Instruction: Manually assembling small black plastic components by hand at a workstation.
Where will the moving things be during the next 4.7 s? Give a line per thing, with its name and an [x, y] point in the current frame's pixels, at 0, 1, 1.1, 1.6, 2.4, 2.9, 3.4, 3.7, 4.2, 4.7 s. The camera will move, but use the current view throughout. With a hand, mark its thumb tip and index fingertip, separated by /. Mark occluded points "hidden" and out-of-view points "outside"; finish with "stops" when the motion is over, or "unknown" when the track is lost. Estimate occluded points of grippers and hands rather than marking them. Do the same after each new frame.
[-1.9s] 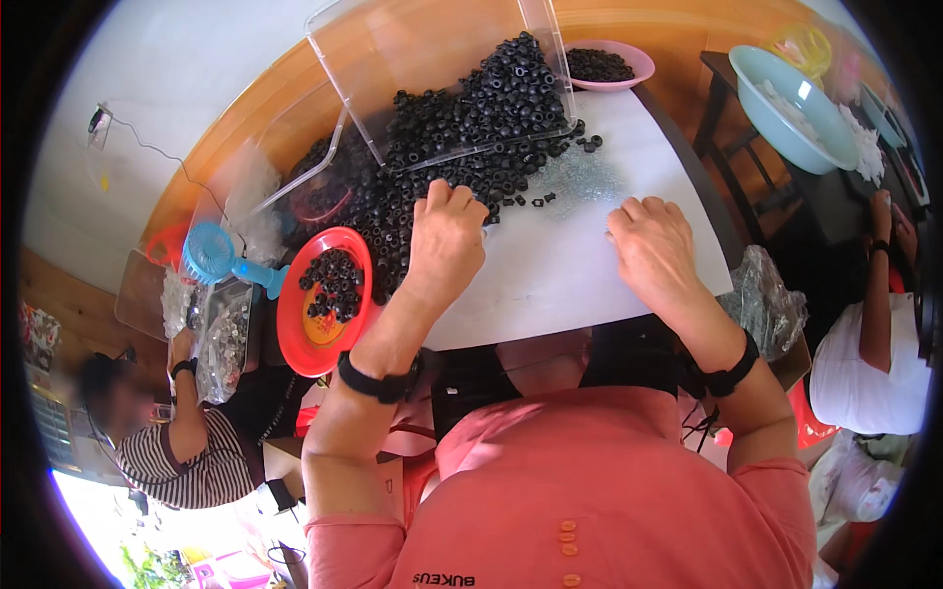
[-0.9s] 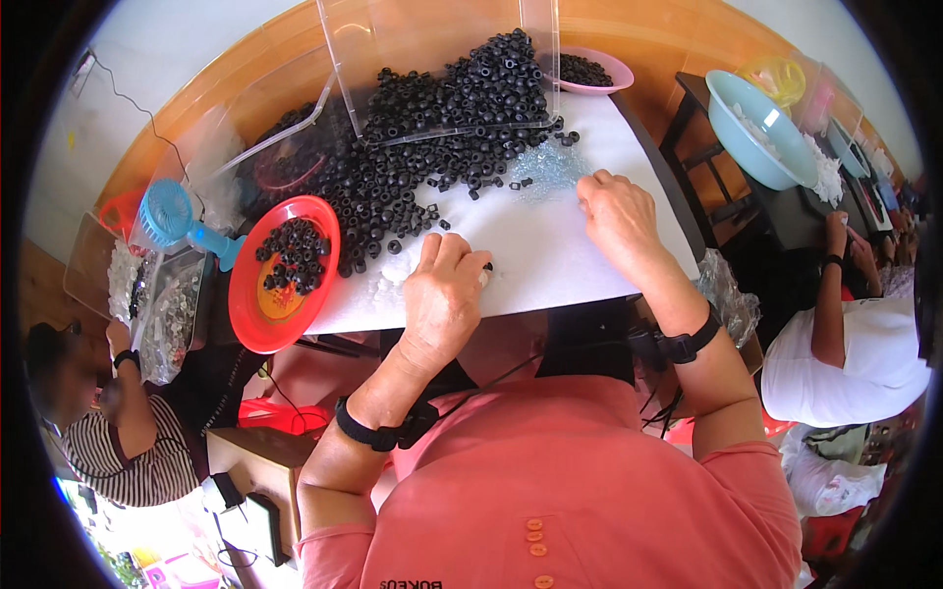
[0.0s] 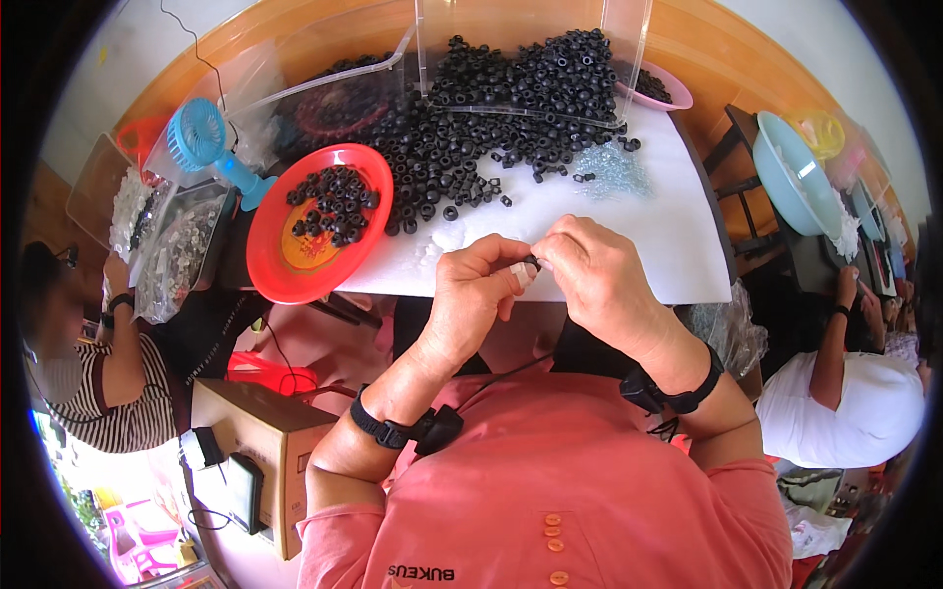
round black plastic housing: [530, 264] [520, 258] [522, 260] [523, 264] [523, 239] [522, 238] [520, 235] [517, 235] [515, 238] [508, 238]
left hand: [527, 270]/[532, 258] [520, 263]/[522, 250] [520, 267]/[523, 256] [517, 273]/[523, 258] [519, 244]/[526, 232] [518, 240]/[523, 231] [515, 239]/[519, 228] [514, 239]/[517, 229] [515, 243]/[516, 230] [504, 239]/[510, 229]
right hand: [557, 264]/[555, 261] [519, 201]/[525, 196] [521, 201]/[528, 196] [527, 198]/[523, 195] [555, 221]/[552, 211] [534, 223]/[535, 218] [531, 227]/[526, 219] [527, 229]/[520, 220] [524, 223]/[520, 220] [519, 225]/[517, 224]

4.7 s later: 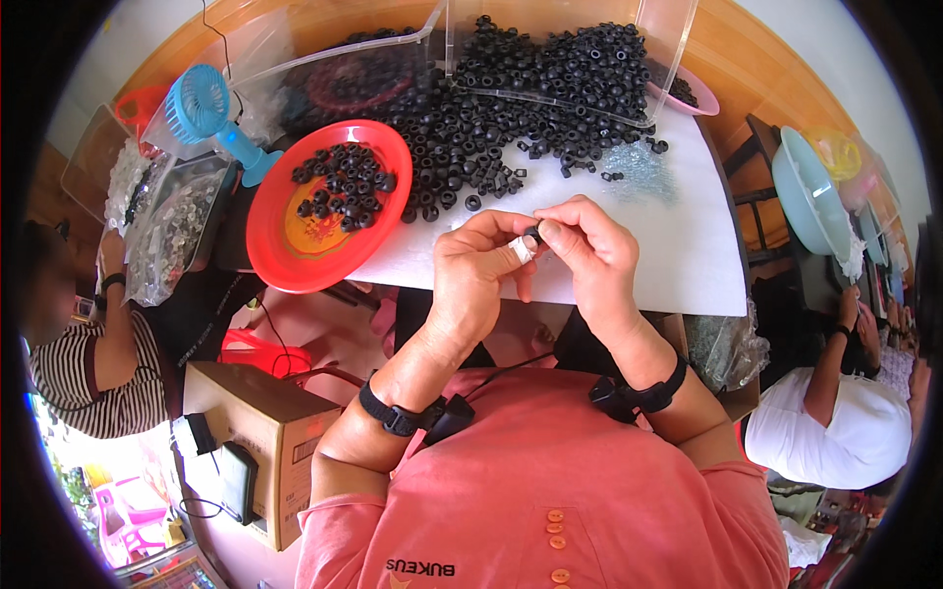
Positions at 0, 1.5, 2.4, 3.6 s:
round black plastic housing: [532, 236] [537, 238] [532, 239] [547, 253]
left hand: [528, 236]/[534, 225] [538, 241]/[537, 233] [533, 242]/[535, 234] [544, 251]/[545, 264]
right hand: [546, 223]/[544, 221] [562, 234]/[551, 223] [554, 245]/[552, 234] [536, 265]/[559, 246]

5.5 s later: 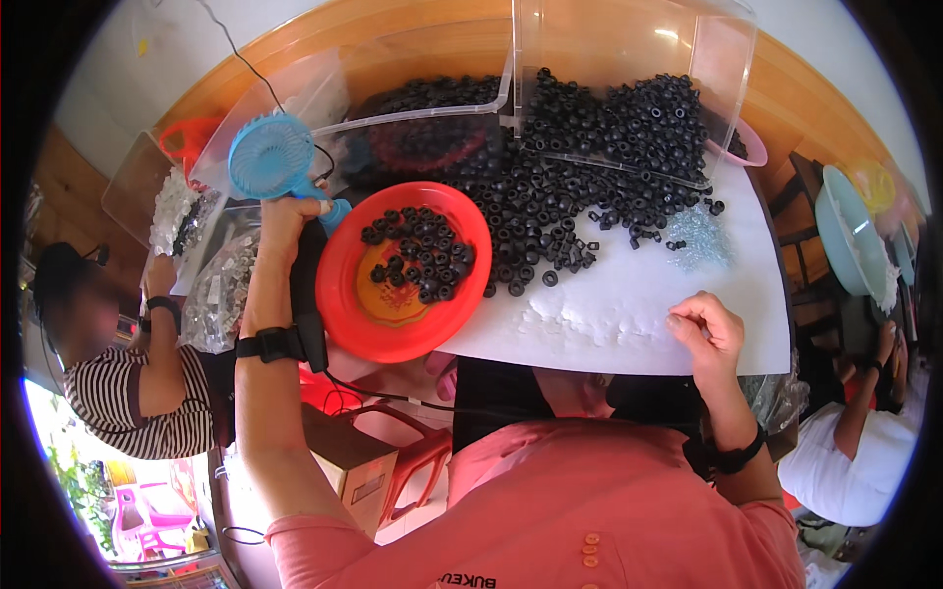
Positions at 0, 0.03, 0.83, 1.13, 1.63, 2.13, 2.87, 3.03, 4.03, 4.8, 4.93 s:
left hand: [325, 204]/[315, 177] [326, 202]/[317, 176] [325, 193]/[316, 180] [325, 200]/[314, 185] [319, 215]/[297, 184] [316, 194]/[306, 180] [334, 329]/[328, 311] [418, 349]/[419, 335] [614, 223]/[618, 216] [622, 300]/[627, 282] [629, 306]/[634, 289]
right hand: [674, 319]/[680, 319] [674, 319]/[679, 319] [698, 287]/[705, 284] [682, 265]/[679, 257] [680, 265]/[673, 257] [670, 289]/[669, 283] [667, 275]/[661, 271] [665, 284]/[662, 279] [675, 293]/[678, 286] [660, 289]/[659, 289] [653, 294]/[655, 292]

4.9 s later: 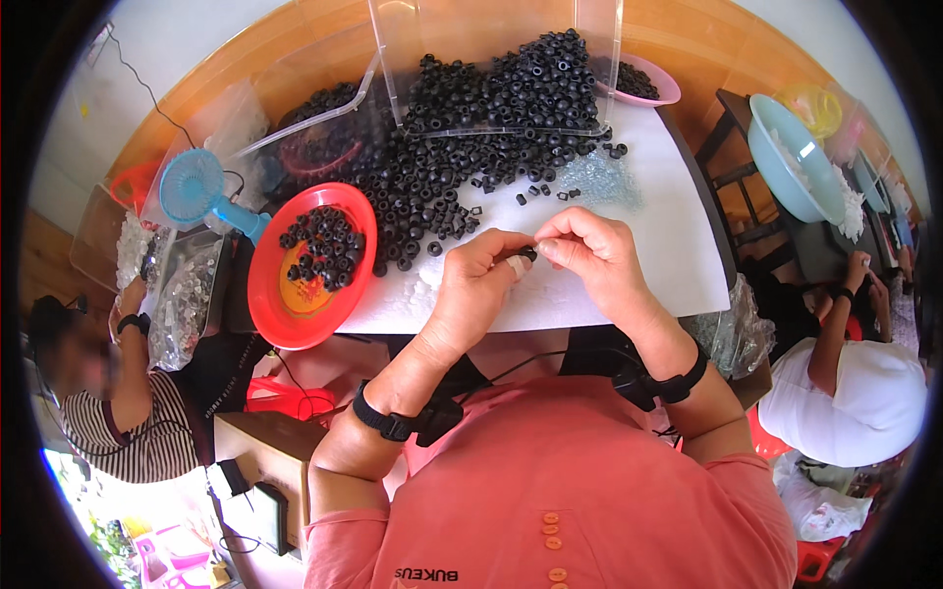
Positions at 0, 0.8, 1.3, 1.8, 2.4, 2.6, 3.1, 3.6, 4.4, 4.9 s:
round black plastic housing: [528, 255] [515, 264] [495, 261] stops
small black plastic insert: hidden hidden hidden hidden hidden hidden [518, 254] [499, 257] [501, 258] hidden
left hand: [525, 263]/[529, 245] [512, 263]/[518, 257] [491, 266]/[498, 253] [494, 271]/[503, 254] [488, 269]/[496, 252] [488, 269]/[497, 251] [489, 269]/[499, 252] [498, 267]/[501, 257] [494, 267]/[497, 260] [493, 268]/[494, 260]
right hand: [543, 246]/[546, 244] [547, 281]/[531, 249] [542, 189]/[537, 187] [541, 207]/[540, 204] [547, 244]/[547, 239] [543, 260]/[542, 255] [526, 256]/[528, 249] [505, 252]/[510, 248] [512, 258]/[511, 255] [511, 269]/[510, 262]

